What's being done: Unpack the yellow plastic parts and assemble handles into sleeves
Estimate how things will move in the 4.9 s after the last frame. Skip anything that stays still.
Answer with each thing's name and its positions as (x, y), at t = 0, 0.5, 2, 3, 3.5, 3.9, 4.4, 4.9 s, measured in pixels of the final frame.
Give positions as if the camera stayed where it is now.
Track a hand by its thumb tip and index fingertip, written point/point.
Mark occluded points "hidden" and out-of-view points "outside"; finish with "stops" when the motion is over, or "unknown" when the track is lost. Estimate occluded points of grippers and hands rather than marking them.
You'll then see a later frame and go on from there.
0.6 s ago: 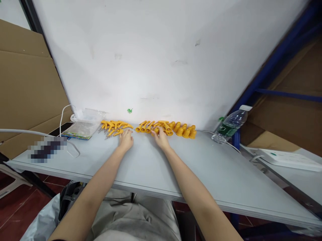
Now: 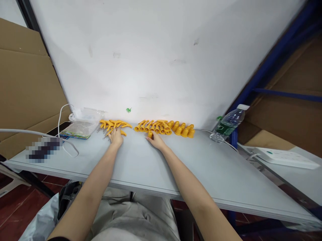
yellow plastic sleeve: (150, 135) (150, 133) (144, 131) (146, 129) (147, 130) (145, 128) stops
yellow corkscrew handle: (119, 133) (119, 126) (129, 127) (130, 130) stops
left hand: (121, 135)/(123, 130) (123, 126)/(117, 121) (133, 128)/(129, 121) (132, 132)/(134, 128) (133, 132)/(135, 128) (133, 132)/(134, 128) (135, 132)/(134, 129) (135, 133)/(133, 129)
right hand: (146, 137)/(150, 136) (148, 137)/(148, 131) (144, 134)/(142, 128) (147, 132)/(146, 125) (151, 123)/(151, 135) (148, 130)/(147, 125) stops

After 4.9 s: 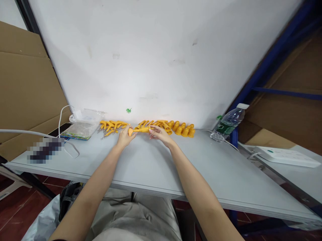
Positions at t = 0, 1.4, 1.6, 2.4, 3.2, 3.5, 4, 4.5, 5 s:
yellow plastic sleeve: (144, 129) (164, 124) (164, 124) (163, 124) (163, 124) (163, 124) hidden hidden hidden
yellow corkscrew handle: (131, 131) (161, 121) (160, 121) (159, 121) (159, 121) (159, 121) hidden hidden hidden
yellow plastic sleeve: (179, 130) (179, 130) (179, 130) (178, 130) (176, 127) (173, 126) (172, 126) stops
left hand: (136, 133)/(134, 130) (137, 137)/(139, 130) (137, 137)/(138, 130) (137, 141)/(140, 140) (133, 139)/(136, 137) (131, 136)/(132, 131) (128, 132)/(129, 127) (127, 128)/(129, 122) (131, 127)/(125, 121)
right hand: (148, 129)/(147, 127) (160, 133)/(158, 124) (159, 131)/(161, 122) (175, 131)/(174, 130) (172, 130)/(179, 125) (170, 129)/(176, 125) (169, 129)/(173, 126) (169, 129)/(173, 125) (167, 129)/(171, 124)

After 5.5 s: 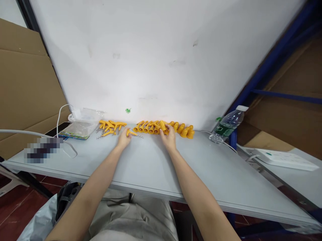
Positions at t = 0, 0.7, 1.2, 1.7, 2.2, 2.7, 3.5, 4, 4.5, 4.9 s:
yellow plastic sleeve: (163, 126) (150, 127) (150, 128) (150, 128) (148, 130) (146, 130) stops
left hand: (130, 136)/(131, 130) (134, 134)/(134, 131) (133, 134)/(135, 131) (131, 133)/(133, 130) (132, 133)/(134, 129) (134, 133)/(136, 127) (131, 132)/(135, 127) (134, 132)/(135, 126) stops
right hand: (161, 129)/(164, 125) (151, 132)/(151, 126) (153, 131)/(151, 127) (154, 131)/(151, 127) (151, 133)/(147, 129) (150, 129)/(150, 126) (149, 130)/(151, 136) (149, 130)/(149, 125) (148, 130)/(147, 126) (148, 129)/(149, 129)

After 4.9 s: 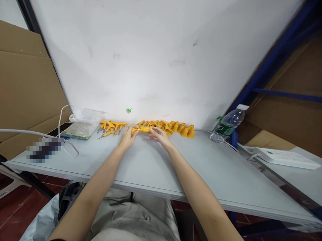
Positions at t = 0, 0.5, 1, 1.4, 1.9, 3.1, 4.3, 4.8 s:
yellow plastic sleeve: (145, 129) (154, 122) stops
yellow corkscrew handle: (133, 131) (146, 117) (153, 120) stops
yellow plastic sleeve: (185, 132) (185, 132) (185, 132) (184, 130) (182, 133) (148, 137) (146, 135) (146, 134)
yellow corkscrew handle: hidden (112, 125) (112, 125) (112, 125) (112, 125) (112, 125) (115, 127) (122, 126)
left hand: (137, 131)/(136, 127) (131, 129)/(129, 122) (131, 131)/(130, 126) (131, 132)/(131, 127) (131, 132)/(132, 127) (122, 133)/(123, 128) (117, 127)/(117, 125) (123, 126)/(124, 122)
right hand: (149, 129)/(150, 128) (150, 125)/(152, 120) (154, 130)/(153, 121) (183, 131)/(185, 124) (180, 135)/(180, 132) (144, 141)/(148, 138) (143, 138)/(146, 138) (145, 137)/(144, 132)

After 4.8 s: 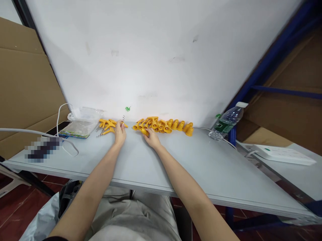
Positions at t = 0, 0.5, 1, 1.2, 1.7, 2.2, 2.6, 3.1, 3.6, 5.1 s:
yellow corkscrew handle: (121, 125) (129, 130) (129, 131) (129, 130) (130, 131) (128, 128) stops
left hand: (122, 124)/(123, 121) (132, 131)/(133, 130) (129, 132)/(133, 130) (129, 132)/(133, 130) (130, 133)/(135, 131) (131, 130)/(130, 122) (129, 130)/(131, 121) (129, 130)/(132, 123) (130, 130)/(132, 123) (131, 130)/(131, 126)
right hand: (144, 135)/(143, 130) (142, 133)/(144, 128) (145, 132)/(145, 127) (146, 132)/(146, 127) (145, 133)/(143, 127) (143, 132)/(143, 126) (143, 130)/(143, 124) (147, 124)/(149, 134) (145, 127)/(145, 127) (144, 129)/(146, 128)

